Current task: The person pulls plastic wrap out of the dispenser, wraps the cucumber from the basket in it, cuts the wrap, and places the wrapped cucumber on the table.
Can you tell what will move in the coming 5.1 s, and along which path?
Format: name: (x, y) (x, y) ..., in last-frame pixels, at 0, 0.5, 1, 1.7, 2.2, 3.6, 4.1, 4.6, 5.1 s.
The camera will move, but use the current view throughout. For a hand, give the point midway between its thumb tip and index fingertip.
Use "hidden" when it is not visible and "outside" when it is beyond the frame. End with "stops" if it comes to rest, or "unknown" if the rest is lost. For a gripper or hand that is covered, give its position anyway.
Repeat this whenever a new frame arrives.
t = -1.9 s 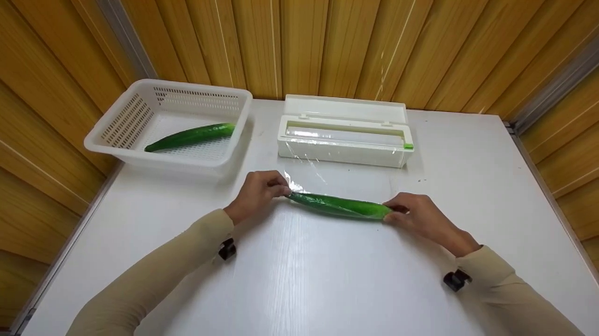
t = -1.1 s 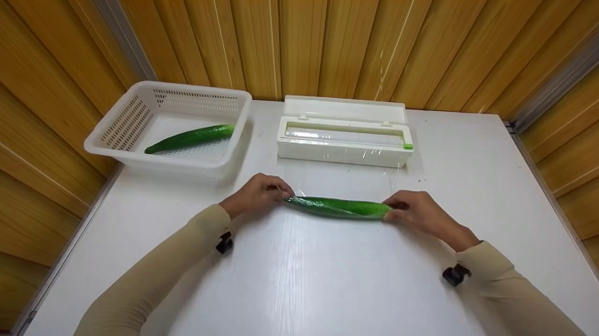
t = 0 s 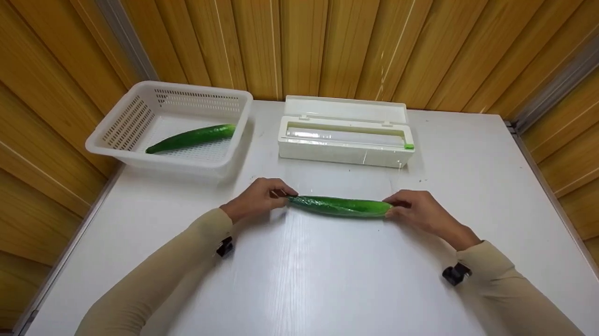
green cucumber: (340, 207) (340, 205) (341, 202) (341, 196) (340, 194) (340, 187) stops
clear plastic wrap sheet: (341, 186) (343, 184) (343, 182) (344, 178) (342, 176) (342, 171) stops
left hand: (297, 201) (299, 203) (299, 200) (298, 198) (300, 195) (299, 188) stops
right hand: (390, 212) (389, 213) (390, 205) (388, 204) (390, 205) (389, 196) stops

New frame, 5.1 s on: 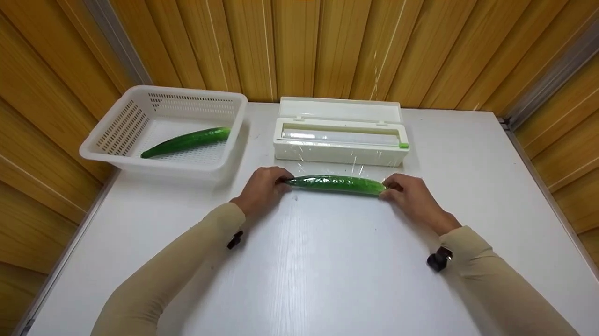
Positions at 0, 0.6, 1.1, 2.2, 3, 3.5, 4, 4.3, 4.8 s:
clear plastic wrap sheet: (337, 171) (339, 171) (339, 171) (371, 174) stops
left hand: (298, 187) (299, 187) (298, 187) (317, 179) (387, 145) (400, 143) (407, 146) stops
right hand: (386, 194) (404, 170) (406, 146) stops

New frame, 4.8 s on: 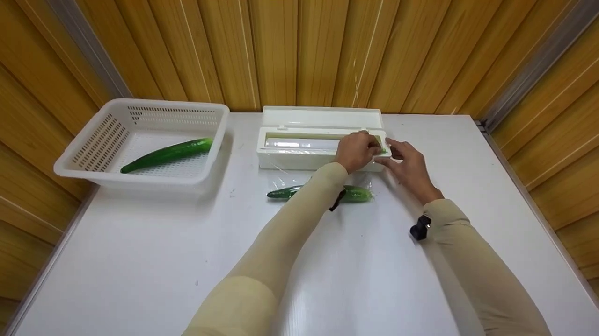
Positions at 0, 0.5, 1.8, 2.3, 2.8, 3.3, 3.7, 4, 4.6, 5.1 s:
clear plastic wrap sheet: (355, 180) (355, 180) (355, 180) (355, 180) (355, 180) (323, 175) stops
small green slide cutter: (380, 150) hidden (324, 150) (279, 148) (263, 147) hidden hidden hidden hidden hidden
left hand: (385, 153) (378, 152) (327, 151) (284, 149) (268, 148) (280, 155) (280, 156) (278, 159) stops

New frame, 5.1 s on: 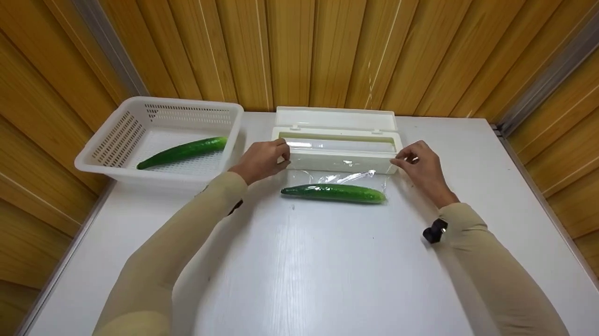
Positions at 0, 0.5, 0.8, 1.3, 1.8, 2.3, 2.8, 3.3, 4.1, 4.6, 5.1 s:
clear plastic wrap sheet: (338, 175) (338, 176) (339, 177) (337, 179) (337, 184) (336, 192) (335, 196) (334, 196) (334, 191) stops
left hand: (293, 163) (296, 163) (297, 165) (292, 170) (289, 177) (286, 191) (287, 204) (290, 204) (300, 188) (296, 190) (294, 187)
right hand: (402, 162) (400, 163) (400, 166) (401, 170) (403, 185) (398, 200) (395, 213) (388, 214) (379, 193) stops

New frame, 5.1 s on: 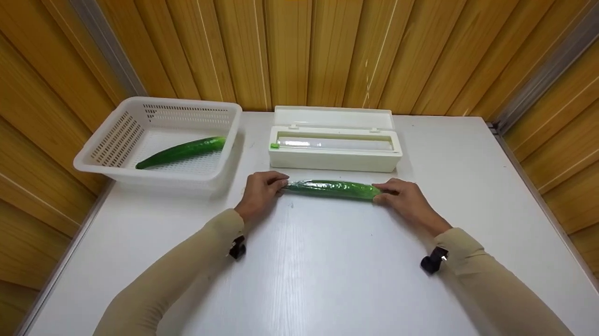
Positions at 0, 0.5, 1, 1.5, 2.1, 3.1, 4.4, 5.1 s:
green cucumber: (331, 189) (335, 192) (334, 191) (335, 191) (333, 189) (334, 187) (346, 188) (383, 185)
clear plastic wrap sheet: (331, 189) (335, 192) (334, 191) (335, 191) (333, 189) (334, 187) (346, 188) (383, 185)
left hand: (293, 185) (291, 191) (293, 191) (293, 192) (292, 192) (291, 188) (306, 189) (343, 189)
right hand: (379, 196) (382, 190) (382, 192) (381, 193) (382, 194) (382, 191) (393, 190) (431, 186)

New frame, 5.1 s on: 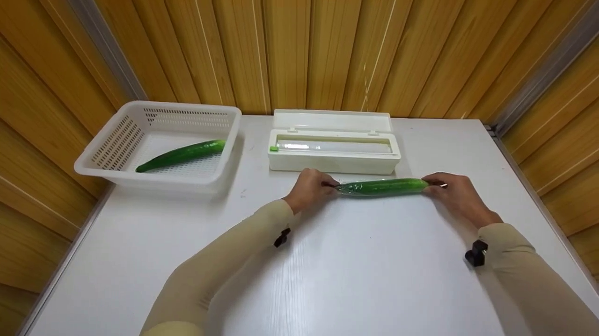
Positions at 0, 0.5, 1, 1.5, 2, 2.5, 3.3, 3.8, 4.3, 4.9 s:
green cucumber: (382, 188) (402, 187) (420, 186) (433, 186) (447, 186) (455, 186) (450, 185) stops
clear plastic wrap sheet: (382, 188) (403, 187) (420, 185) (435, 185) (449, 185) (457, 186) (446, 184) stops
left hand: (342, 191) (362, 190) (378, 188) (392, 186) (404, 187) (411, 185) (395, 174) (357, 150) (312, 141) (299, 146)
right hand: (430, 188) (450, 188) (466, 189) (482, 190) (496, 191) (505, 193) (504, 179) (458, 163) (420, 155) (396, 149)

